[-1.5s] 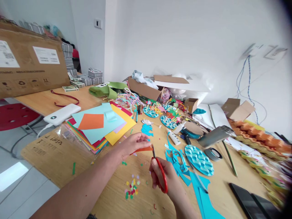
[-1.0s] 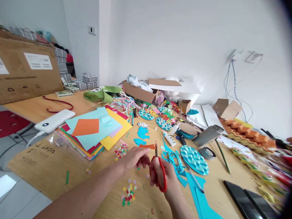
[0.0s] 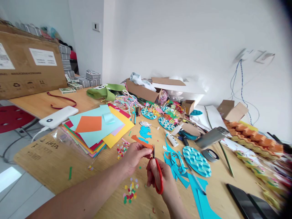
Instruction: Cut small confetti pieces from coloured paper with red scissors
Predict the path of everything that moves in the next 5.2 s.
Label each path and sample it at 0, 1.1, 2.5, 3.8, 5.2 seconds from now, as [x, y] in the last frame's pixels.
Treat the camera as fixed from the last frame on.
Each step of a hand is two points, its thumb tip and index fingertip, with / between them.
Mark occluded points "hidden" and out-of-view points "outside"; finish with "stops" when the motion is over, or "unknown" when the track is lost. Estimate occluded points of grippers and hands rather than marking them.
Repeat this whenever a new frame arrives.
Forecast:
orange paper strip: [142, 143] [143, 142] [146, 142] [148, 143] [149, 146]
right hand: [150, 158]/[147, 171] [150, 158]/[149, 172] [149, 159]/[148, 172] [148, 161]/[148, 174] [144, 164]/[152, 175]

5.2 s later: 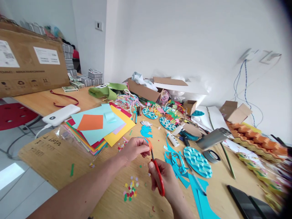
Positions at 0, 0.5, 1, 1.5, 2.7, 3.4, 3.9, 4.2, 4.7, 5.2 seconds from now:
orange paper strip: [150, 145] [151, 144] [150, 145] [150, 144] [154, 146] [155, 147] [156, 146] [155, 149] [155, 150] [158, 149]

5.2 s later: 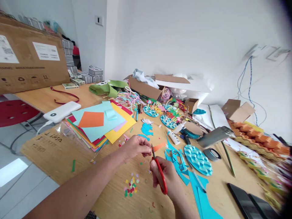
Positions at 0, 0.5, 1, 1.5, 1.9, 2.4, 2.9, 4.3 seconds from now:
red scissors: [159, 170] [159, 169] [159, 169] [159, 169] [159, 169] [159, 169] [158, 169] [170, 159]
orange paper strip: [159, 147] [160, 148] [162, 151] [165, 156] [165, 156] [162, 156] [157, 154] [143, 170]
left hand: [152, 150]/[151, 150] [152, 149]/[152, 150] [152, 150]/[152, 150] [152, 149]/[151, 149] [151, 149]/[151, 149] [151, 148]/[151, 149] [152, 148]/[150, 148] [133, 175]/[136, 179]
right hand: [147, 162]/[152, 172] [148, 159]/[153, 172] [146, 161]/[153, 171] [146, 160]/[152, 171] [146, 161]/[152, 172] [145, 160]/[153, 172] [146, 160]/[152, 170] [157, 154]/[161, 155]

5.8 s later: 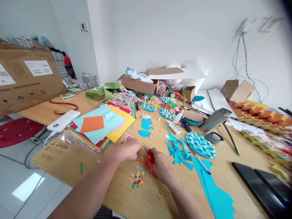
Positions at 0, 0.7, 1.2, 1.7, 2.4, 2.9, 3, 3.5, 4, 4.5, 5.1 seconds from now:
red scissors: [150, 159] [164, 150] [166, 150] [166, 150] [156, 156] [154, 157] [154, 157] stops
orange paper strip: [142, 161] [152, 137] [149, 135] [151, 131] [145, 118] [145, 121] [145, 121] [146, 121] [141, 121] [139, 122] [139, 122]
left hand: [136, 156]/[138, 157] [151, 141]/[148, 136] [153, 143]/[150, 143] [155, 144]/[152, 146] [150, 137]/[150, 139] [150, 137]/[148, 141] [150, 138]/[148, 142] [150, 139]/[149, 142] stops
right hand: [152, 159]/[150, 159] [153, 144]/[156, 146] [154, 144]/[159, 146] [155, 145]/[158, 144] [149, 148]/[147, 156] [147, 149]/[146, 157] [147, 148]/[146, 157] [145, 149]/[147, 157] [149, 148]/[147, 157] stops

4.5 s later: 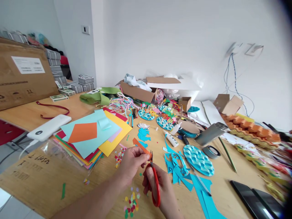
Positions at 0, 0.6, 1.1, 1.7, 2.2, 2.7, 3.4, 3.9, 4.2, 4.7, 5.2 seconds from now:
orange paper strip: [141, 147] [142, 147] [142, 148] [143, 146] [144, 146] [147, 148] [148, 147] [148, 146] [148, 146] [149, 146] [150, 148]
right hand: [146, 166]/[144, 176] [145, 166]/[144, 175] [145, 167]/[144, 174] [144, 167]/[145, 178] [145, 167]/[146, 178] [146, 166]/[146, 177] [147, 166]/[146, 178] [146, 167]/[146, 178] [145, 168]/[146, 178] [146, 168]/[146, 179] [145, 168]/[146, 181]

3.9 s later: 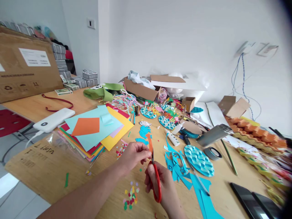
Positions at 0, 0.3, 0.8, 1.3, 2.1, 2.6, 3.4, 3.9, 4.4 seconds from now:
orange paper strip: [150, 143] [150, 143] [150, 143] [152, 145] [153, 148] [154, 149] [157, 151] [158, 153] [159, 152]

